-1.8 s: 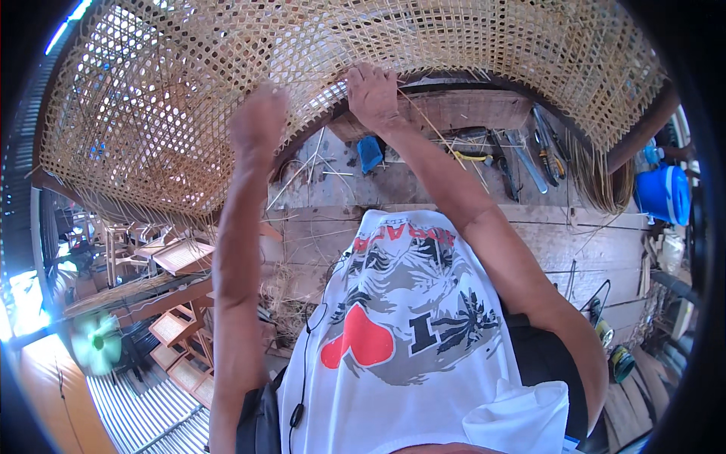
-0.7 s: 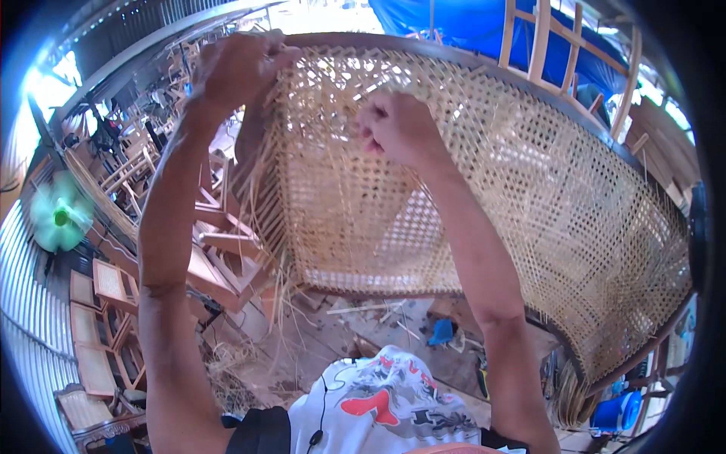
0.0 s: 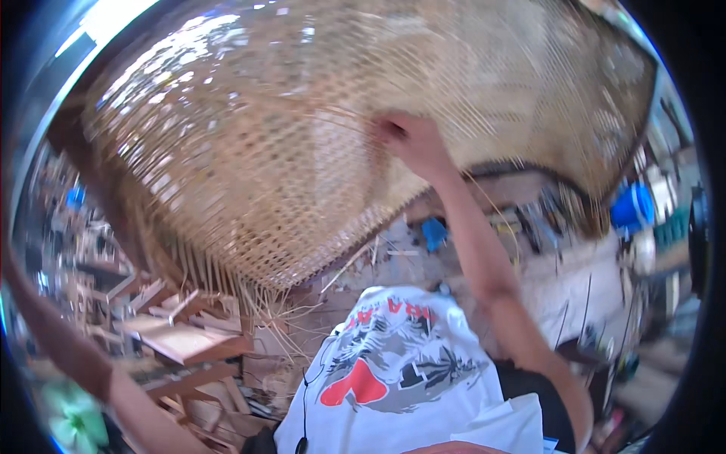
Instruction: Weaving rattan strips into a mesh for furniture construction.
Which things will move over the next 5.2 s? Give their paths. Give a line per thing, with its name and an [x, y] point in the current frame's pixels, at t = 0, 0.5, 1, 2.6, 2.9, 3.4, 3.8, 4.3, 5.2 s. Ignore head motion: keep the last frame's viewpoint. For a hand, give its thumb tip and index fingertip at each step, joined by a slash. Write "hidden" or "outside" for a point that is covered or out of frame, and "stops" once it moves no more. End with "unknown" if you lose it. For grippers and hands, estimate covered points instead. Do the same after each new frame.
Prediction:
long thin rattan strip: [357, 117] [287, 144] [479, 179] [472, 227] [495, 172] [454, 219] [455, 213] [496, 178] [492, 178]
left hand: [28, 143]/[24, 153] [136, 159]/[131, 148] [404, 252]/[388, 250] [402, 163]/[396, 164] [414, 159]/[398, 168] [405, 165]/[394, 171] [409, 163]/[401, 166] [418, 158]/[402, 164] [393, 166]/[386, 169]
right hand: [352, 139]/[352, 130] [319, 141]/[322, 153] [481, 235]/[483, 233] [428, 148]/[426, 145] [424, 158]/[425, 146] [423, 157]/[420, 150] [431, 156]/[431, 154] [420, 162]/[423, 155] [422, 155]/[422, 152]

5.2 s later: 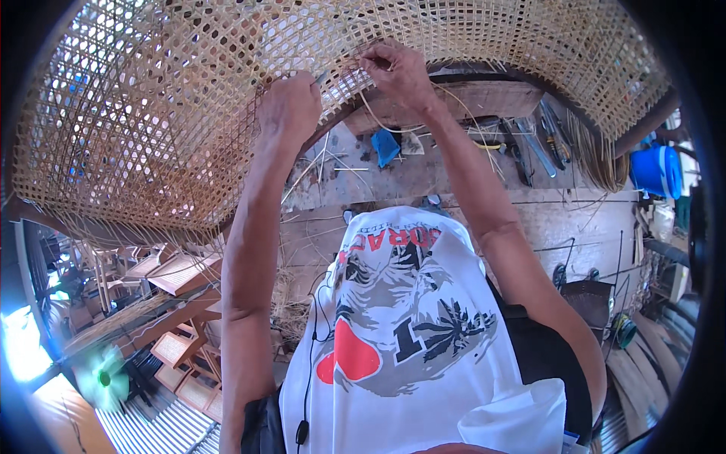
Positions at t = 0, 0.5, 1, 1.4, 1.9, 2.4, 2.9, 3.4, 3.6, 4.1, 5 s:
long thin rattan strip: [451, 96] [463, 93] [462, 91] [449, 84] [420, 63] [461, 88] [458, 81] [447, 81] [447, 80] [458, 88] [443, 77]
flat metal weaving blade: hidden hidden hidden hidden [243, 129] [333, 67] hidden hidden hidden [310, 68] hidden
left hand: [292, 85]/[288, 89] [306, 77]/[303, 78] [317, 77]/[312, 75] [321, 66]/[307, 73] [249, 103]/[230, 121] [308, 72]/[298, 77] [315, 67]/[306, 71] [319, 60]/[297, 72] [245, 77]/[228, 94] [278, 72]/[271, 77] [304, 59]/[286, 71]
right hand: [343, 66]/[346, 61] [355, 60]/[357, 56] [349, 61]/[352, 57] [334, 67]/[341, 59] [290, 96]/[286, 79] [353, 61]/[358, 59] [346, 54]/[347, 53] [329, 71]/[335, 64] [331, 76]/[336, 63] [338, 58]/[338, 56] [317, 65]/[321, 60]

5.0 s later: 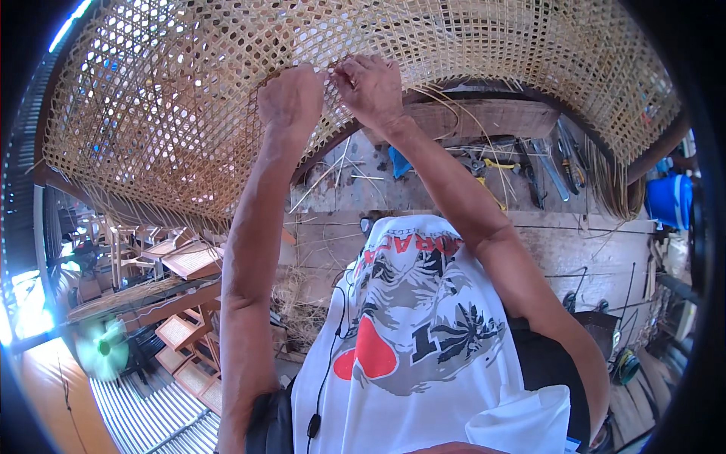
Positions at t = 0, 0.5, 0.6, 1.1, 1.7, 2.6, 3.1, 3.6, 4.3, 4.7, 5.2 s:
long thin rattan strip: [433, 95] [383, 85] [401, 92] [435, 97] [340, 83] [410, 93] [267, 75] [319, 53] [331, 71] [282, 62] [226, 109]
flat metal weaving blade: hidden hidden hidden [275, 86] [290, 87] [317, 90] hidden hidden [265, 76] [197, 74] hidden
left hand: [301, 78]/[287, 88] [125, 130]/[110, 144] [259, 97]/[242, 86] [292, 78]/[273, 80] [37, 272]/[32, 262] [313, 89]/[312, 86] [135, 108]/[129, 114] [189, 45]/[191, 47] [266, 86]/[240, 94] [205, 73]/[186, 85] [102, 181]/[98, 187]
right hand: [314, 84]/[318, 78] [412, 104]/[418, 95] [415, 106]/[419, 99] [466, 122]/[469, 127] [370, 87]/[381, 94] [440, 112]/[441, 121] [347, 89]/[363, 86] [353, 80]/[361, 74] [357, 80]/[361, 76] [423, 89]/[435, 82] [256, 85]/[259, 64]

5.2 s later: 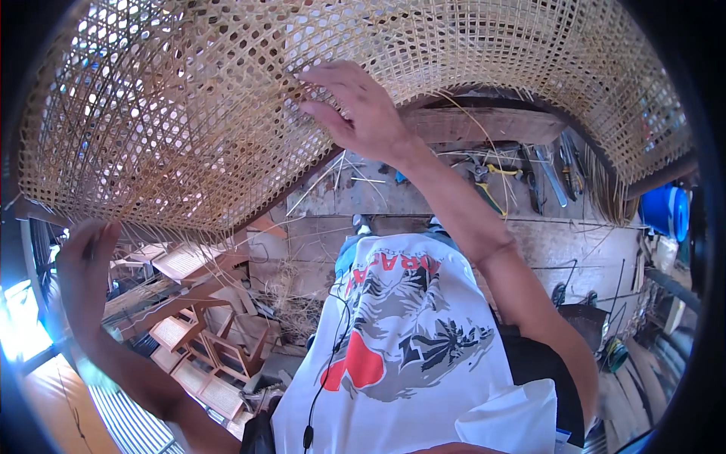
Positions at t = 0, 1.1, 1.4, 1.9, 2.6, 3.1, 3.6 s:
long thin rattan strip: [233, 134] [267, 296] [294, 246] [346, 145] [458, 134] [470, 144] [470, 136]
flat metal weaving blade: hidden hidden hidden [286, 260] [259, 142] [294, 145] [311, 98]
left hand: [93, 238]/[89, 245] [216, 288]/[222, 280] [240, 258]/[246, 247] [265, 208]/[272, 213] [243, 138]/[260, 130] [268, 117]/[263, 126] [284, 112]/[276, 109]
right hand: [279, 115]/[281, 86] [296, 310]/[302, 302] [311, 257]/[309, 249] [375, 126]/[374, 119] [320, 101]/[325, 94] [324, 93]/[330, 84] [317, 94]/[321, 88]

